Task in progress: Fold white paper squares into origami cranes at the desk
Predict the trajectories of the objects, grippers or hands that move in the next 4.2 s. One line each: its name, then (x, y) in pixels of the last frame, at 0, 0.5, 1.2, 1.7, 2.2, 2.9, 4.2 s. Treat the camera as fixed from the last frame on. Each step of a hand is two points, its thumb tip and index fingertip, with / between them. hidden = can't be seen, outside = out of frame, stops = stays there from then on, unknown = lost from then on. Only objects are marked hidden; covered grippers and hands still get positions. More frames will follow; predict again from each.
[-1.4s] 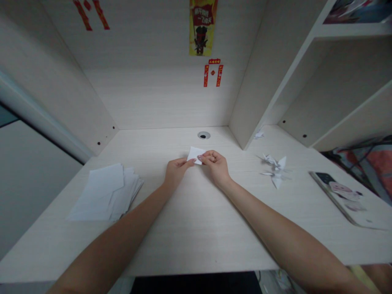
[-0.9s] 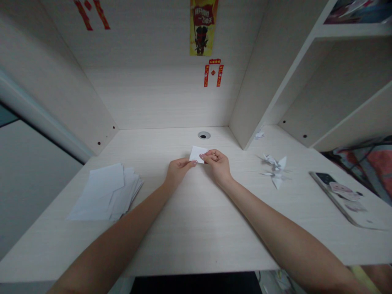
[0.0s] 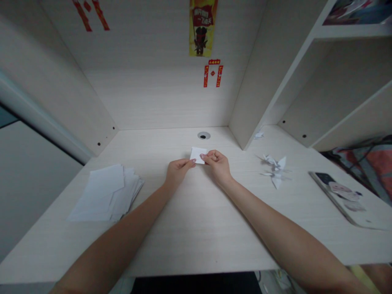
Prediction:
left hand: (196, 161)/(196, 166) (197, 161)/(196, 164) (195, 161)/(195, 165) (196, 161)/(195, 167) (191, 157)/(196, 161) (192, 158)/(191, 157) (192, 160)/(192, 155)
right hand: (202, 156)/(208, 158) (200, 157)/(206, 157) (199, 159)/(204, 154) (203, 156)/(207, 151) (207, 155)/(204, 153) (193, 164)/(193, 157) (199, 156)/(197, 159)

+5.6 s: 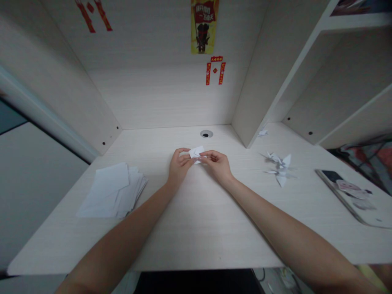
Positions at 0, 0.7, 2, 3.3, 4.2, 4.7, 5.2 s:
right hand: (199, 158)/(200, 156) (200, 157)/(200, 153) (205, 152)/(203, 152) (200, 158)/(202, 155) stops

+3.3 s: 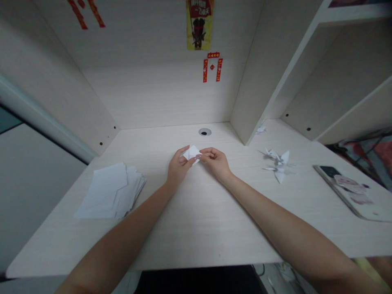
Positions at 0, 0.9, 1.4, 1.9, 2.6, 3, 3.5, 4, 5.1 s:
left hand: (196, 158)/(189, 147) (197, 158)/(192, 150) (195, 158)/(191, 151) (194, 156)/(189, 149) (193, 157)/(189, 150) (194, 156)/(190, 150) (194, 155)/(194, 156) (193, 154)/(193, 156) (192, 157)/(185, 146)
right hand: (198, 156)/(201, 154) (199, 155)/(205, 154) (197, 158)/(201, 151) (198, 156)/(200, 153) (201, 154)/(201, 152) (200, 154)/(200, 151) (200, 154)/(200, 152) (202, 151)/(200, 145) (198, 156)/(197, 152)

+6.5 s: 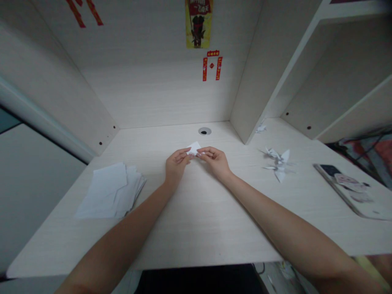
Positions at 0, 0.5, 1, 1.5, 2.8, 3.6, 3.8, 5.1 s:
right hand: (198, 155)/(198, 152) (199, 154)/(199, 152) (200, 153)/(199, 152) (199, 153)/(200, 152) (196, 156)/(197, 159) stops

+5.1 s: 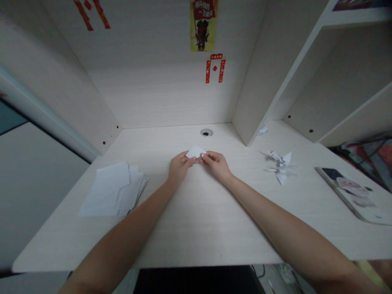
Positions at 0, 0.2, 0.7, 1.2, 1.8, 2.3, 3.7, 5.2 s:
left hand: (197, 158)/(196, 153) (197, 158)/(196, 155) (198, 159)/(195, 154) (190, 153)/(190, 148) (194, 157)/(195, 152) (196, 158)/(194, 152) stops
right hand: (201, 155)/(202, 161) (201, 155)/(202, 162) (200, 158)/(203, 147) (196, 163)/(194, 152) (200, 155)/(198, 154) (201, 154)/(201, 155) (199, 156)/(201, 156) (199, 155)/(199, 158)

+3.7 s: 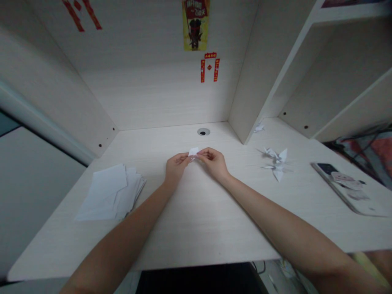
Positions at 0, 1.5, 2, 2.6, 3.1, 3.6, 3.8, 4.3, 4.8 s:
left hand: (194, 157)/(193, 155) (196, 158)/(196, 160) (194, 157)/(192, 161) (193, 158)/(192, 159) (193, 157)/(191, 161) stops
right hand: (196, 156)/(198, 155) (196, 155)/(196, 158) (194, 157)/(195, 157) (193, 160)/(192, 161) (193, 160)/(193, 163) (192, 162)/(192, 165) stops

